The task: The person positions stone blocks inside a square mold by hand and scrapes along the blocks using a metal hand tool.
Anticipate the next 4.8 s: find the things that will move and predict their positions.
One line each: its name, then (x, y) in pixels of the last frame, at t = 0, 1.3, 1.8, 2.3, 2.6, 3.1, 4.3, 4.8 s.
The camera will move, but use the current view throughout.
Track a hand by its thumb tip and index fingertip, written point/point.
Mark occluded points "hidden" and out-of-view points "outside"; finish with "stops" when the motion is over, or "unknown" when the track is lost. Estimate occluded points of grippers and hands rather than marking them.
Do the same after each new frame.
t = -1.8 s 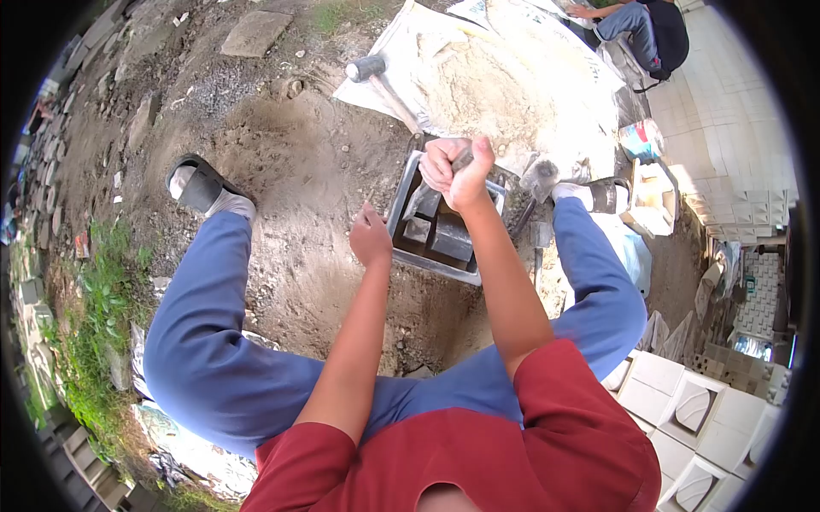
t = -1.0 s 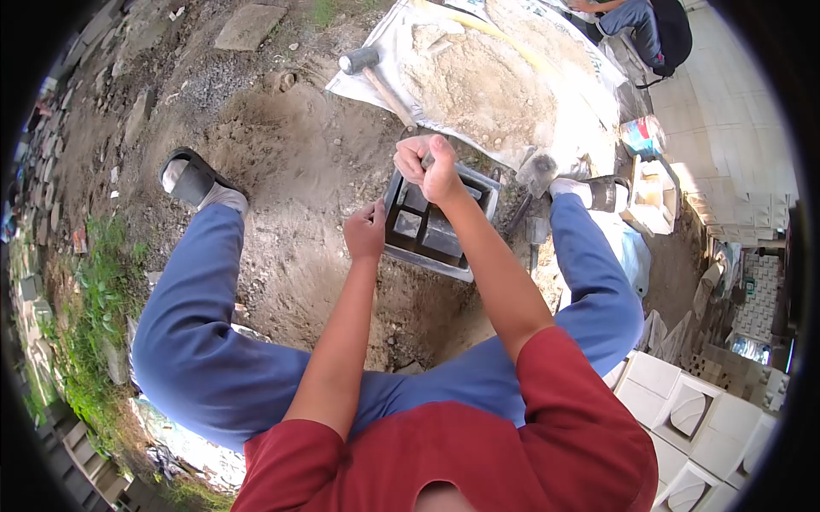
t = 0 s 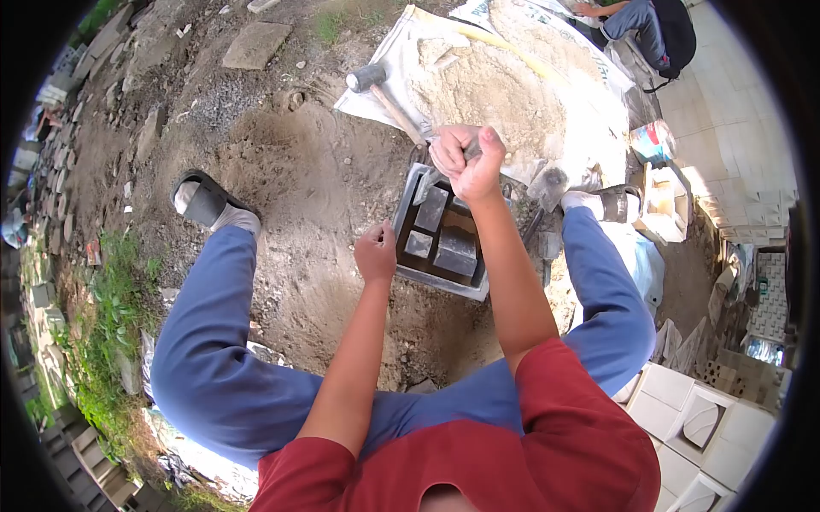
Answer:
flat metal tamping bar: (461, 156) (452, 155) (427, 174) (434, 181) (430, 182) (429, 179) (449, 170) (454, 176)
left hand: (387, 218)/(388, 230) (379, 222)/(381, 220) (377, 221)/(379, 220) (376, 227)/(380, 227) (372, 226)/(378, 224) (367, 226)/(363, 224) (373, 226)/(371, 234) (372, 225)/(372, 235)
right hand: (491, 124)/(467, 164) (473, 112)/(448, 162) (441, 140)/(429, 179) (458, 151)/(435, 192) (435, 146)/(426, 191) (458, 140)/(439, 180) (487, 143)/(451, 170) (501, 145)/(459, 179)

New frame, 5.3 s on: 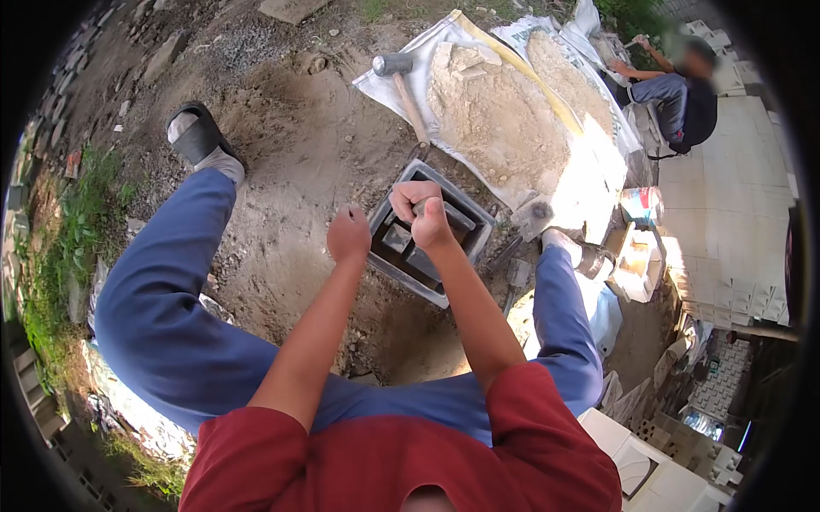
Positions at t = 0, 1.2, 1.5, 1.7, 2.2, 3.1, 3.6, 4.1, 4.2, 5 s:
flat metal tamping bar: (419, 209) (417, 216) (427, 215) (435, 209) (415, 224) (423, 205) (449, 179) (443, 157) (464, 151) (462, 154)
left hand: (354, 209)/(352, 218) (341, 204)/(355, 210) (334, 208)/(348, 208) (335, 207)/(350, 209) (334, 206)/(346, 213) (332, 206)/(350, 216) (334, 205)/(353, 216) (351, 208)/(359, 220) (356, 203)/(363, 214) (365, 208)/(364, 219)
right hand: (431, 201)/(418, 212) (433, 204)/(415, 221) (457, 206)/(427, 221) (460, 191)/(429, 219) (435, 207)/(413, 231) (438, 189)/(421, 216) (474, 151)/(454, 187) (468, 133)/(448, 170) (485, 119)/(462, 157) (489, 125)/(460, 159)

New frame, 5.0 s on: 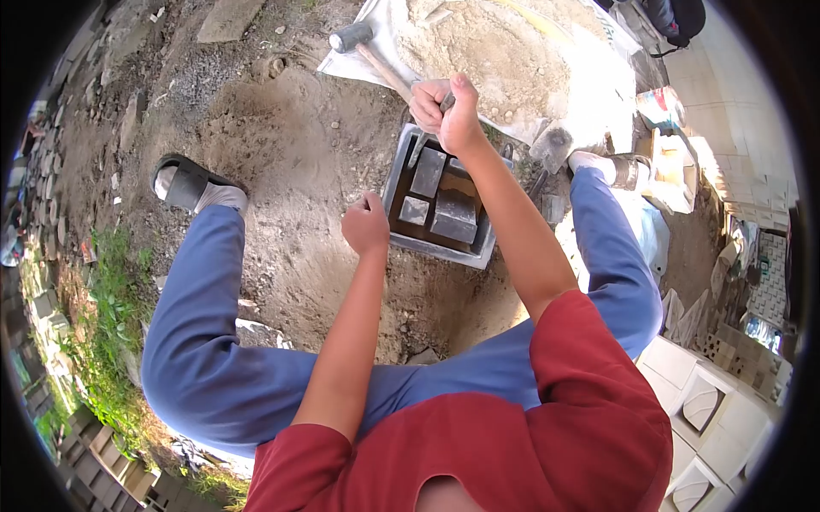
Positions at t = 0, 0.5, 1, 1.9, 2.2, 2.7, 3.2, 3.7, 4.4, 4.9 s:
flat metal tamping bar: (442, 110) (430, 133) (450, 125) (447, 144) (449, 141) (447, 134) (419, 155) (425, 168) (432, 178) (412, 201)
left hand: (370, 192)/(374, 202) (367, 193)/(373, 207) (365, 194)/(372, 205) (366, 198)/(370, 212) (366, 198)/(371, 212) (365, 190)/(370, 204) (365, 195)/(369, 210) (367, 196)/(371, 209) (343, 196)/(373, 200) (341, 196)/(367, 204)
right hand: (459, 69)/(444, 115) (448, 107)/(431, 140) (495, 87)/(457, 133) (449, 121)/(438, 157) (480, 111)/(453, 149) (483, 100)/(451, 145) (440, 138)/(424, 164) (450, 153)/(428, 175) (454, 151)/(432, 184) (421, 183)/(416, 206)

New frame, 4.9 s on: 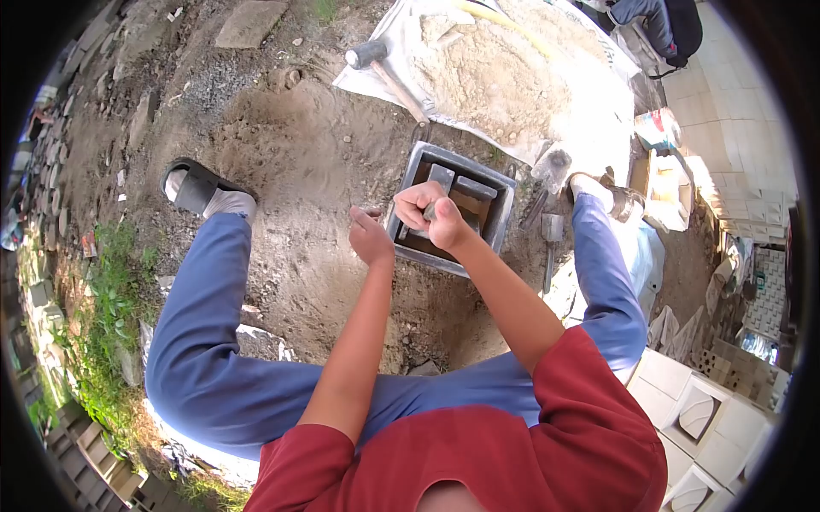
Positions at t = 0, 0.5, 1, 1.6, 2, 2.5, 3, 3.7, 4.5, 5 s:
flat metal tamping bar: (429, 212) (445, 204) (446, 182) (445, 181) (446, 159) (443, 176) (461, 165) (463, 157) (464, 141) (442, 149)
left hand: (353, 207)/(377, 217) (351, 209)/(378, 216) (352, 210)/(374, 216) (383, 186)/(383, 197) (375, 192)/(377, 206) (368, 189)/(368, 196) (360, 204)/(363, 212) (365, 203)/(371, 216) stops
right hand: (441, 195)/(430, 218) (469, 180)/(442, 210) (483, 158)/(446, 191) (479, 176)/(445, 183) (409, 144)/(432, 170) (405, 166)/(430, 184) (433, 148)/(455, 172) (434, 140)/(452, 164) (429, 127)/(444, 147) (411, 147)/(429, 163)

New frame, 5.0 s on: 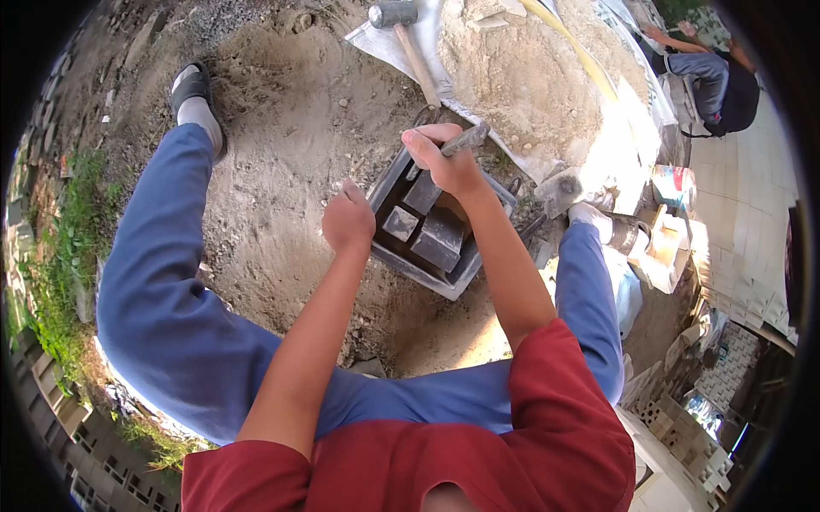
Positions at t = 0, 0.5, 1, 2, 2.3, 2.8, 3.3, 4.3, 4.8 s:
flat metal tamping bar: (447, 148) (449, 177) (452, 170) (448, 180) (451, 188) (420, 189) (415, 210) (403, 218) (392, 219)
left hand: (349, 179)/(354, 200) (348, 182)/(355, 205) (349, 184)/(355, 205) (349, 179)/(355, 201) (348, 179)/(354, 201) (347, 179)/(353, 203) (330, 183)/(356, 204) (301, 201)/(342, 192) (300, 204)/(339, 191)
right hand: (410, 137)/(427, 160) (406, 159)/(419, 180) (411, 153)/(427, 177) (406, 162)/(426, 187) (408, 169)/(429, 195) (382, 176)/(396, 195) (376, 194)/(392, 212) (364, 207)/(381, 224) (350, 206)/(359, 217)

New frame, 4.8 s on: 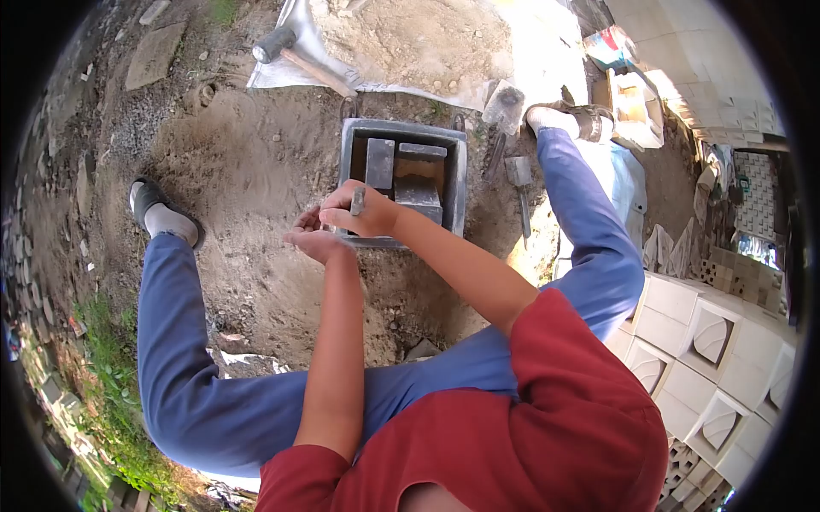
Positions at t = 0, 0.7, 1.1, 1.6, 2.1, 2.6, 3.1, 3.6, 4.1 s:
flat metal tamping bar: (355, 206) (363, 210) (409, 177) (529, 186) (521, 166) (535, 162) (521, 113) (434, 90) (396, 82)
left hand: (281, 239)/(308, 211) (280, 235)/(310, 211) (285, 220)/(314, 205) (368, 199)/(336, 193) (394, 191)/(357, 160) (403, 171)/(371, 134) (397, 170)/(361, 127) (394, 170)/(334, 141) (391, 172)/(332, 146)
right hand: (313, 214)/(328, 220) (323, 215)/(343, 221) (352, 162)/(388, 195) (537, 138)/(510, 187) (535, 124)/(515, 169) (546, 134)/(525, 168) (525, 80)/(505, 120) (426, 63)/(425, 99) (376, 65)/(396, 96)

